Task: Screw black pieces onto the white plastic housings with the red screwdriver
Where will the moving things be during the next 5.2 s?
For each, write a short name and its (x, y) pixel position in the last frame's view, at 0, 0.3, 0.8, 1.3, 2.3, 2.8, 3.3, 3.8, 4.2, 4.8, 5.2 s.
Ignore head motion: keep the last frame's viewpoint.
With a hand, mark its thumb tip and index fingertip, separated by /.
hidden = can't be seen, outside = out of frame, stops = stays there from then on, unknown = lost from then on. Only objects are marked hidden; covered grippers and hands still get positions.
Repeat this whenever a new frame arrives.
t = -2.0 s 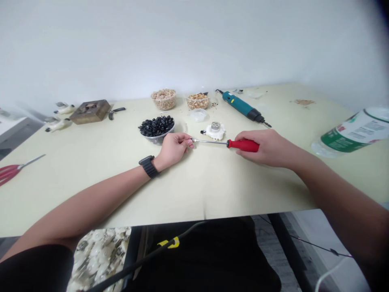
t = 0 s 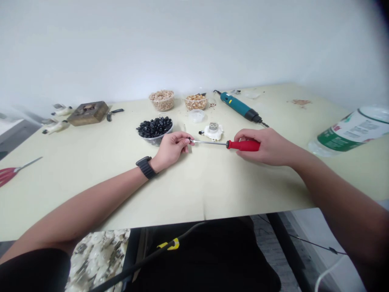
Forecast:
right hand: (238, 153)/(236, 147) (238, 153)/(236, 147) (239, 153)/(237, 147) (239, 153)/(237, 147) (237, 154)/(236, 148) (235, 153)/(238, 148) (235, 154)/(239, 147) (236, 156)/(241, 148) (235, 152)/(240, 150) (236, 156)/(238, 148) (237, 145)/(239, 148)

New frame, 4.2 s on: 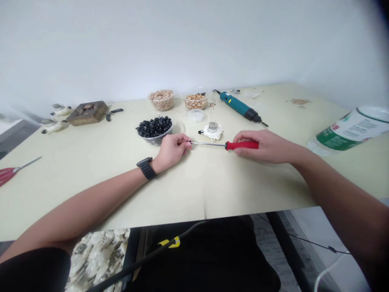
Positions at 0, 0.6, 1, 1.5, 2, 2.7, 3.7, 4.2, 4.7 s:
right hand: (234, 152)/(240, 150) (235, 155)/(238, 147) (236, 145)/(238, 147) (237, 143)/(241, 148) (237, 145)/(241, 149) (237, 153)/(239, 144) (239, 153)/(243, 145) stops

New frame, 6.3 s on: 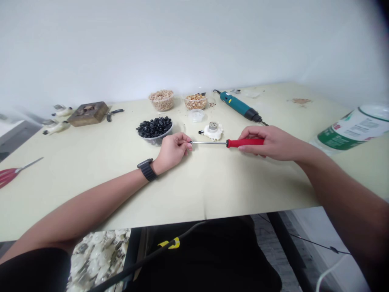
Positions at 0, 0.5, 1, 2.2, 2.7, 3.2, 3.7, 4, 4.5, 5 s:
left hand: (189, 145)/(190, 145) (189, 145)/(191, 145) (189, 146)/(191, 146) (196, 135)/(191, 139) (197, 139)/(189, 140) (196, 139)/(189, 139) (198, 140)/(189, 140) (197, 140)/(193, 140) (193, 145)/(194, 140) (192, 146)/(197, 144)
right hand: (237, 150)/(242, 148) (236, 149)/(242, 151) (235, 147)/(242, 153) (237, 151)/(238, 148) (235, 144)/(237, 142) (238, 141)/(238, 141) (237, 138)/(238, 140) (239, 134)/(241, 137) stops

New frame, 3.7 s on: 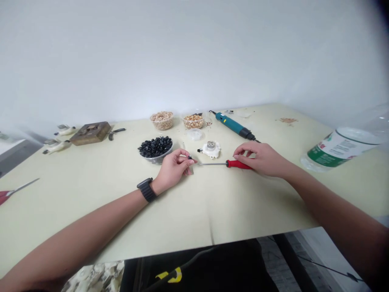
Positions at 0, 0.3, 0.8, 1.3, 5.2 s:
left hand: (198, 159)/(188, 158) (197, 159)/(193, 158) (193, 163)/(194, 158) (191, 164)/(196, 162) unknown
right hand: (234, 157)/(235, 158) (236, 152)/(238, 154) (237, 152)/(239, 155) (238, 153)/(239, 155) (246, 145)/(245, 147)

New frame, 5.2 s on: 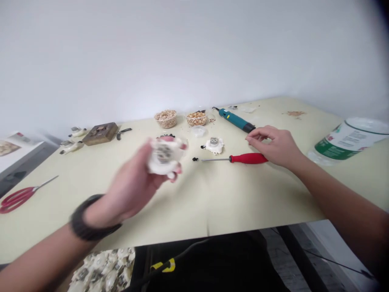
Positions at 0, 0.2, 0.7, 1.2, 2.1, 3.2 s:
small black piece: (195, 159) (195, 159) (195, 159) (195, 159) (187, 153) (214, 140)
white plastic housing: hidden (196, 165) (197, 169) (198, 175) stops
right hand: (249, 139)/(248, 142) (246, 142)/(245, 144) (246, 143)/(244, 145) (247, 143)/(245, 144) (243, 142)/(241, 144) (213, 143)/(215, 142)

